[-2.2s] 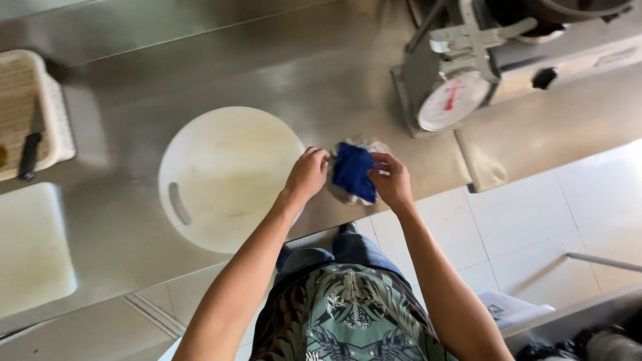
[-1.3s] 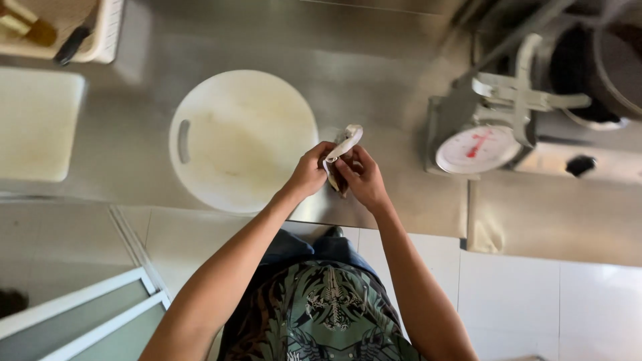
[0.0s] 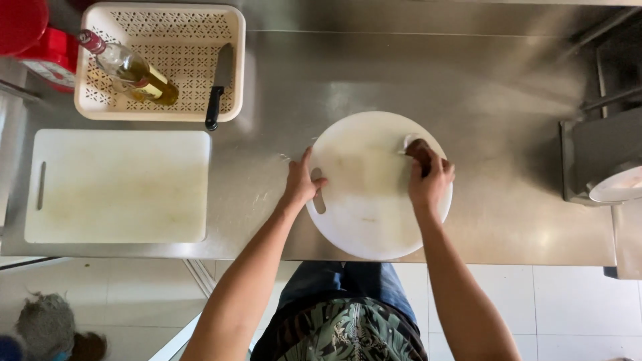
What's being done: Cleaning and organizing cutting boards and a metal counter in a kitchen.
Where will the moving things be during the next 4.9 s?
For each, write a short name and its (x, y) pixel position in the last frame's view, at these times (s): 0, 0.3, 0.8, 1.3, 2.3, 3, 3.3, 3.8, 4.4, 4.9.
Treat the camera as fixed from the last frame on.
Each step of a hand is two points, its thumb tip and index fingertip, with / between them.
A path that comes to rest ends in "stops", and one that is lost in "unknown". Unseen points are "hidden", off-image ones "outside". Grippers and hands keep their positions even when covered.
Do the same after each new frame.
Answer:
blue and multicolored patchwork rag: (421, 156) (382, 151) (419, 145) (329, 147) (370, 105) (342, 119) (326, 136) (337, 151) (413, 163) (362, 183)
round white cutting board: (378, 186) (379, 177) (370, 173) (370, 169) (372, 159) (375, 163) (370, 162) (371, 166) (373, 173) (363, 169)
left hand: (327, 182)/(309, 145) (323, 173)/(312, 140) (316, 157)/(307, 138) (309, 156)/(308, 135) (317, 150)/(309, 133) (320, 149)/(310, 141) (317, 146)/(305, 138) (310, 162)/(302, 143) (327, 201)/(300, 170) (318, 206)/(292, 180)
right hand: (414, 164)/(426, 150) (376, 161)/(379, 153) (406, 150)/(418, 142) (331, 159)/(334, 143) (364, 118)/(365, 104) (347, 132)/(341, 119) (340, 145)/(332, 131) (339, 160)/(336, 146) (411, 174)/(411, 160) (366, 193)/(362, 181)

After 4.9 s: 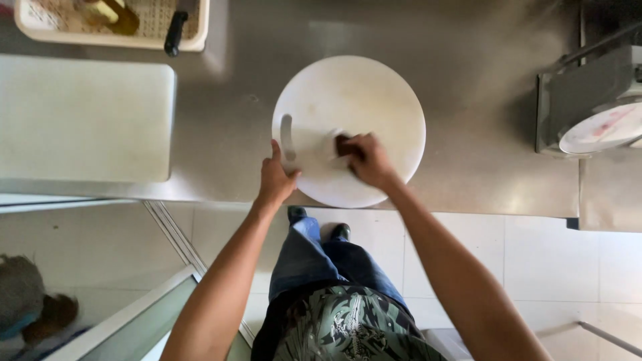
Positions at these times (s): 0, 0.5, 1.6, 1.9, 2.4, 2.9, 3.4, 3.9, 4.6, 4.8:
blue and multicolored patchwork rag: (347, 147) (364, 154) (366, 162) (357, 166) (390, 160) (332, 151) (334, 144) (407, 127) (323, 132) (394, 123)
round white cutting board: (349, 131) (358, 127) (348, 134) (359, 137) (351, 138) (353, 133) (361, 137) (357, 139) (357, 135) (359, 142)
left hand: (299, 171)/(271, 142) (305, 173)/(278, 142) (293, 170)/(275, 140) (299, 174)/(281, 138) (290, 172)/(275, 133) (291, 167)/(276, 126) (294, 169)/(280, 129) (282, 122)/(277, 116) (283, 112)/(284, 111) (286, 119)/(283, 116)
right hand: (351, 159)/(348, 145) (359, 172)/(361, 161) (358, 172)/(364, 158) (345, 182)/(346, 171) (379, 172)/(378, 156) (331, 164)/(327, 151) (330, 156)/(328, 146) (405, 126)/(412, 117) (316, 129)/(321, 118) (389, 110)/(400, 110)

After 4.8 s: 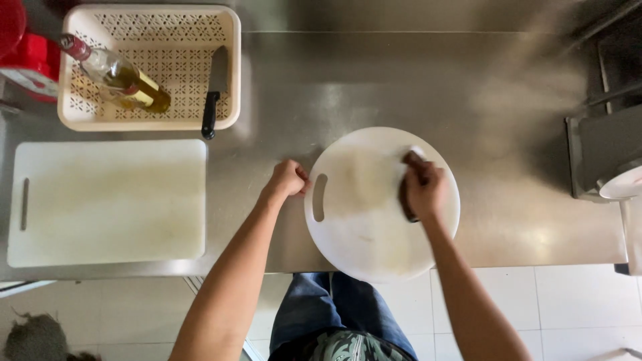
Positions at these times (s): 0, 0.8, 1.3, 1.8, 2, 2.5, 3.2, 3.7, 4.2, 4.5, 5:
blue and multicolored patchwork rag: (412, 175) (370, 198) (474, 230) (566, 239) (566, 242) (548, 245) stops
round white cutting board: (382, 204) (388, 212) (402, 240) (402, 240) (402, 240) (403, 231) (380, 241) (379, 249) (387, 313) (343, 360) outside
left hand: (308, 183)/(305, 180) (315, 188)/(316, 178) (466, 209)/(464, 204) (526, 225)/(507, 194) (492, 214)/(476, 191) (356, 231)/(334, 218) (319, 238)/(312, 233) (296, 231)/(303, 229) (294, 319)/(303, 307) outside outside
right hand: (410, 171)/(420, 169) (379, 186)/(378, 181) (497, 221)/(483, 205) (580, 233)/(613, 220) (564, 227)/(588, 209) (448, 214)/(453, 191) (441, 218)/(454, 202) (449, 216)/(448, 200) (430, 216)/(425, 216) (388, 234)/(384, 234) (332, 263)/(328, 266)

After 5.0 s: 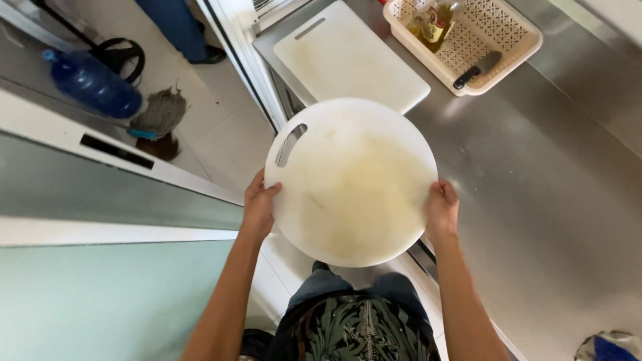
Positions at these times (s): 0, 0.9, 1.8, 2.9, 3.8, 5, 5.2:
round white cutting board: (351, 182) (355, 110) (359, 108) (358, 106) outside stops
left hand: (279, 183)/(276, 165) (300, 75)/(302, 66) (314, 72)/(312, 46) (328, 57)/(325, 36) (478, 226)/(493, 232) outside outside
right hand: (435, 184)/(427, 184) (419, 130)/(423, 123) (403, 122)/(425, 119) (411, 113)/(428, 108) (455, 285)/(470, 278) outside outside

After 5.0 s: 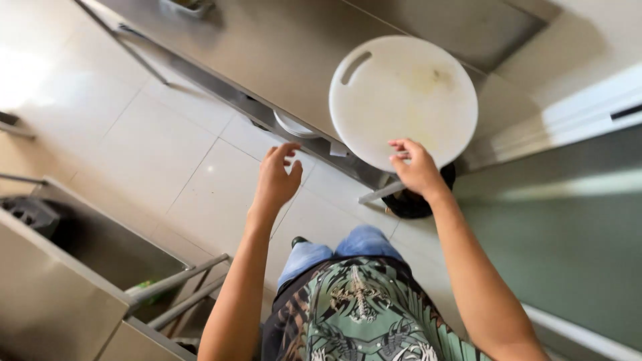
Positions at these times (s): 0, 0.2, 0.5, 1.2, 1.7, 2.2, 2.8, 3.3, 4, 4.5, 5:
blue and multicolored patchwork rag: (93, 303) (93, 303) (93, 303) (93, 303) (93, 303) (93, 303) (93, 303) (93, 303) (93, 303) (70, 333) outside
round white cutting board with dark spot: (403, 103) (403, 103) (403, 103) (412, 119) (413, 128) (409, 177) (269, 255) outside outside outside outside
left hand: (298, 160)/(298, 142) (335, 132)/(339, 116) (365, 110)/(362, 103) (358, 135)/(344, 128) (357, 157)/(344, 158) (348, 220)/(346, 222) outside/(252, 360) outside outside outside outside
right hand: (391, 158)/(391, 145) (437, 147)/(437, 137) (457, 138)/(459, 129) (451, 125)/(466, 120) (465, 116)/(468, 118) (456, 135)/(459, 141) (295, 155)/(292, 157) outside outside outside outside

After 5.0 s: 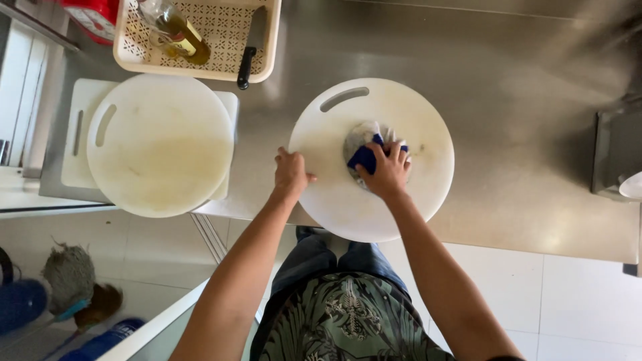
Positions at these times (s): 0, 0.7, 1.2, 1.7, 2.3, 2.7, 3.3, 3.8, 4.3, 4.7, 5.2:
blue and multicolored patchwork rag: (373, 153) (378, 152) (382, 165) (382, 165) (382, 165) (382, 165) (382, 165) (375, 162) (361, 145) (363, 131) (399, 136)
round white cutting board with dark spot: (371, 159) (370, 161) (366, 168) (356, 162) (373, 170) (365, 168) (368, 170) (371, 168) (364, 162) (363, 154) (369, 156)
left hand: (316, 173)/(301, 158) (327, 160)/(313, 141) (328, 162)/(311, 142) (316, 164)/(302, 145) (331, 173)/(316, 151) (329, 173)/(312, 150) (328, 174)/(313, 152) (330, 186)/(314, 149) (325, 171)/(307, 130) (316, 136)/(302, 118) (314, 135)/(312, 118)
right hand: (364, 166)/(373, 146) (355, 156)/(375, 137) (451, 168)/(469, 156) (485, 183)/(518, 178) (456, 185)/(487, 176) (469, 190)/(486, 179) (458, 194)/(493, 183) (373, 173)/(393, 149) (350, 157)/(372, 144) (358, 148)/(372, 143) (391, 157)/(404, 143)

